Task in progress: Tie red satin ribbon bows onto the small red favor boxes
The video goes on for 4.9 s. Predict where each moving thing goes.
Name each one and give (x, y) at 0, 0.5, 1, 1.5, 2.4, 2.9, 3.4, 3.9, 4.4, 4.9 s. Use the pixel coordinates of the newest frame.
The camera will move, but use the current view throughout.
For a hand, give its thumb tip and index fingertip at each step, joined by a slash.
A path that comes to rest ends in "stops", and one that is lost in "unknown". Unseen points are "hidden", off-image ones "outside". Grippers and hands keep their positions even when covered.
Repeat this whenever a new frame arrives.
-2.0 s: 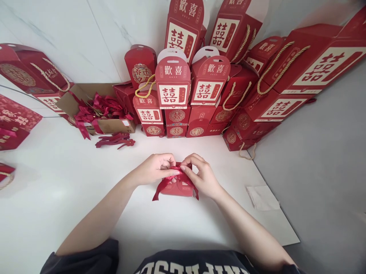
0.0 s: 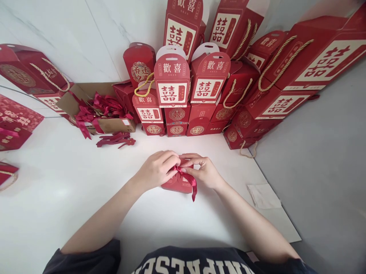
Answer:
left hand: (176, 167)/(175, 169) (176, 167)/(172, 172) (166, 170)/(162, 174) (161, 177)/(171, 187) (167, 171)/(170, 172) (159, 170)/(172, 175) (165, 169)/(170, 169) (171, 172)/(169, 176) (174, 171)/(165, 174) (177, 168)/(162, 172)
right hand: (182, 170)/(179, 168) (185, 168)/(182, 170) (196, 171)/(194, 171) (189, 171)/(182, 166) (188, 169)/(186, 171) (188, 180)/(187, 179) (188, 175)/(188, 175) (190, 169)/(192, 174) (187, 173)/(191, 177) (187, 167)/(190, 178)

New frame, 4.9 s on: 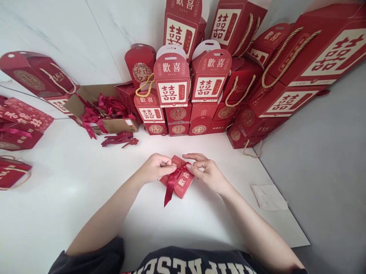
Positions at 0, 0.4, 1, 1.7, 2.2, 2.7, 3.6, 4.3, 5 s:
left hand: (178, 167)/(164, 171) (176, 166)/(167, 178) (175, 166)/(160, 174) (178, 179)/(164, 176) (175, 176)/(163, 175) (172, 176)/(163, 174) (173, 166)/(161, 174) (180, 183)/(165, 175) (179, 182)/(165, 177)
right hand: (188, 166)/(191, 178) (191, 166)/(196, 177) (197, 162)/(207, 174) (185, 169)/(191, 171) (186, 163)/(192, 171) (187, 162)/(194, 171) (197, 170)/(192, 174) (211, 163)/(207, 166) (189, 168)/(195, 175)

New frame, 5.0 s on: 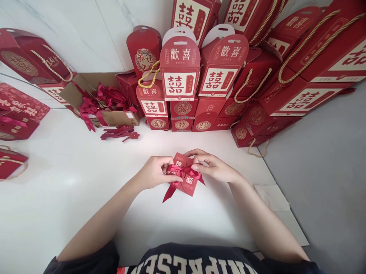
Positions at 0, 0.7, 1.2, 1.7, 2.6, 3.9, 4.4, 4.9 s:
left hand: (182, 180)/(167, 174) (170, 163)/(164, 171) (172, 164)/(162, 170) (182, 166)/(179, 166) (170, 169)/(174, 154) (167, 189)/(173, 164) (166, 189)/(174, 166) (170, 170)/(171, 164)
right hand: (193, 167)/(199, 174) (197, 165)/(202, 173) (202, 155)/(199, 157) (200, 181)/(199, 161) unknown

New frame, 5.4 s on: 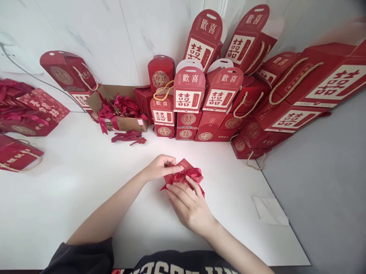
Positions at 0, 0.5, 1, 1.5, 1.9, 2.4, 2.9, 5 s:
small red favor box with folded top: (183, 179) (182, 182) (182, 183) (185, 182) (174, 181) (64, 153) (49, 149) (49, 149)
red satin ribbon: (184, 174) (180, 176) (180, 177) (184, 175) (172, 173) (52, 144) (33, 140) (33, 140)
left hand: (182, 170)/(168, 172) (181, 171)/(166, 175) (179, 169)/(165, 175) (176, 185)/(183, 157) (172, 197)/(177, 163) (68, 164)/(18, 160) (88, 162)/(76, 158) (173, 155)/(171, 145)
right hand: (174, 201)/(165, 196) (183, 175)/(183, 174) (184, 176)/(183, 176) (203, 177)/(201, 173) (207, 178)/(203, 174) (201, 181)/(199, 177) (191, 186)/(190, 182) unknown

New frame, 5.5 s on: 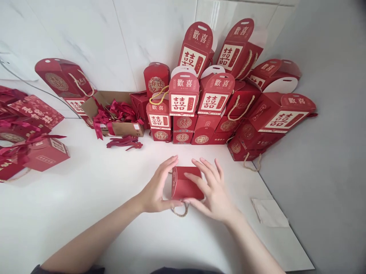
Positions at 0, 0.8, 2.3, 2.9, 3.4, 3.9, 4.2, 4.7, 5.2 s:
red favor box with rope handles: (188, 183) (186, 185) (177, 174) (177, 174) (175, 175) (175, 175) (175, 175) (175, 175) (181, 172)
red satin ribbon: hidden hidden (100, 134) (61, 125) (150, 161) (184, 170) (201, 167) (215, 188) (273, 196)
left hand: (181, 201)/(177, 161) (183, 206)/(170, 181) (98, 136)/(99, 134) (53, 128)/(56, 127) (150, 182)/(157, 185) (173, 179)/(176, 182) (174, 192)/(176, 199) (165, 258)/(162, 262) (186, 187)/(182, 164)
right hand: (187, 197)/(188, 174) (195, 203)/(196, 202) (189, 186)/(186, 176) (194, 180)/(191, 172) (164, 183)/(160, 162) (198, 161)/(193, 169) (234, 137)/(229, 148) (268, 122)/(263, 125) (346, 125)/(330, 145)

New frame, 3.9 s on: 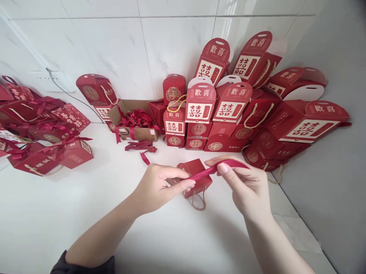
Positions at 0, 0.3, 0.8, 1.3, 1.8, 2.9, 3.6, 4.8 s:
red favor box with rope handles: (194, 177) (194, 177) (194, 177) (199, 176) (185, 183) (184, 183) (182, 182) (175, 183)
red satin ribbon: (203, 174) (220, 172) (235, 194) (302, 209) (234, 215) (232, 215) (205, 189) (199, 192)
left hand: (192, 182)/(194, 186) (194, 195)/(195, 202) (187, 259)/(183, 263) (202, 192)/(198, 168) (179, 180)/(192, 176) (186, 177)/(190, 180) (180, 171)/(179, 164) (165, 174)/(160, 177)
right hand: (219, 166)/(214, 174) (256, 144)/(250, 154) (291, 129)/(286, 133) outside (198, 180)/(208, 196) (192, 182)/(194, 196) (190, 164)/(195, 165) (177, 169)/(169, 172)

